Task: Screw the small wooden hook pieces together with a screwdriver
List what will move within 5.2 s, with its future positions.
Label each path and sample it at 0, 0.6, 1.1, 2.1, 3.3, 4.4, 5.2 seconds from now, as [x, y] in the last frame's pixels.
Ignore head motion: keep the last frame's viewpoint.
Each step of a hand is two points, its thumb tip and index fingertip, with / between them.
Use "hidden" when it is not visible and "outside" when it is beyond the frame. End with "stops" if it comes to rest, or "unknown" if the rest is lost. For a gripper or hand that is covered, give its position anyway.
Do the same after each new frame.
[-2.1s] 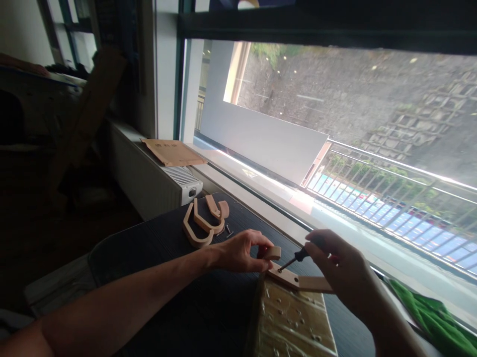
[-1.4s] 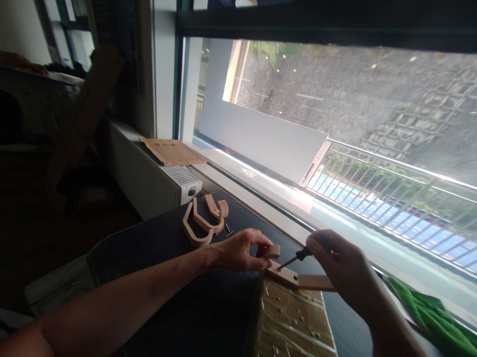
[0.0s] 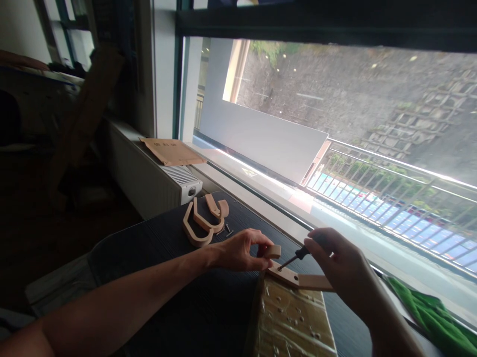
left hand: [271, 267]/[272, 260] [271, 269]/[272, 260] [271, 278]/[276, 265] stops

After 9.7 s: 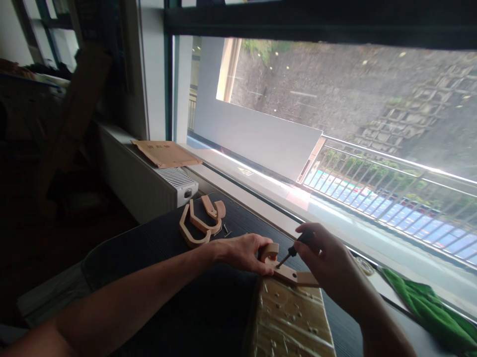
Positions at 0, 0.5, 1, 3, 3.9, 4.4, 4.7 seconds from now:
black-handled screwdriver: [293, 251] [297, 251] [297, 249] [307, 295] [303, 298] [303, 298] [298, 296]
left hand: [271, 276]/[274, 264] [271, 276]/[274, 264] [272, 277]/[274, 264] [271, 277]/[280, 261] [276, 280]/[285, 273] [277, 282]/[284, 276] [278, 284]/[283, 279]
right hand: [297, 244]/[296, 235] [298, 239]/[300, 239] [301, 234]/[302, 242] [312, 308]/[302, 295] [311, 307]/[296, 284] [309, 304]/[294, 285] [306, 303]/[290, 283]

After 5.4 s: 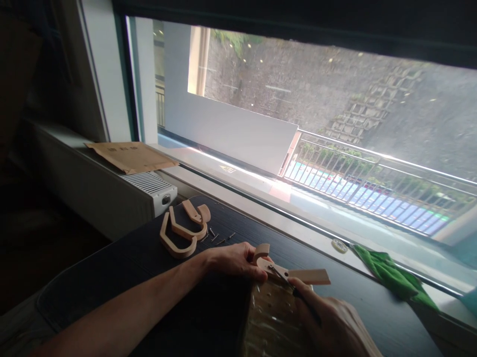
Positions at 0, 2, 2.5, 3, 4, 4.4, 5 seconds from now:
black-handled screwdriver: [296, 293] hidden hidden [332, 292] [307, 298] [305, 293] [330, 296]
wooden hook with long flat arm: [280, 272] [289, 282] [289, 282] [289, 281] [291, 293] stops
left hand: [268, 282]/[275, 274] [263, 242]/[268, 250] [259, 240]/[273, 243] [273, 288]/[279, 265] [275, 301]/[280, 287] stops

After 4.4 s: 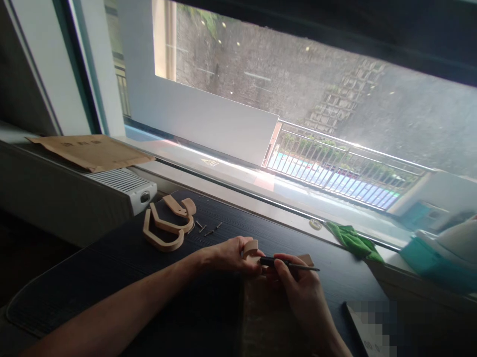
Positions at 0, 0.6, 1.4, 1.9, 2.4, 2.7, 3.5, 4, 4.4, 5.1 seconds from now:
black-handled screwdriver: [285, 264] [304, 263] [324, 253] [287, 255] [279, 250] [274, 247] stops
right hand: [280, 261]/[278, 258] [286, 258]/[284, 255] [309, 246]/[303, 250] [293, 258]/[281, 256] [283, 250]/[275, 256] [272, 246]/[270, 253] [275, 252]/[271, 249] [277, 250]/[272, 252] [280, 254]/[275, 250] [278, 245]/[276, 249]

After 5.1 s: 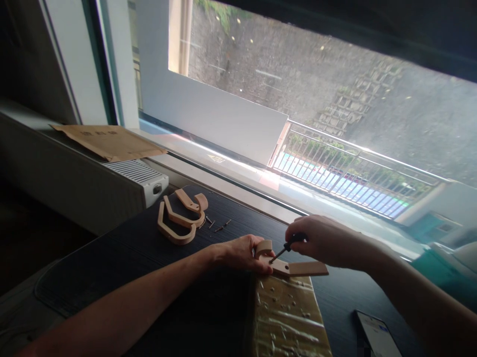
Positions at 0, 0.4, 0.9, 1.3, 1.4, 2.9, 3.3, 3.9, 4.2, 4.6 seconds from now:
right hand: [293, 245]/[289, 249] [292, 247]/[287, 243] [289, 243]/[289, 241] [288, 239]/[289, 245] [288, 238]/[291, 244] [290, 243]/[287, 243] [285, 240]/[288, 245] [291, 238]/[290, 244] stops

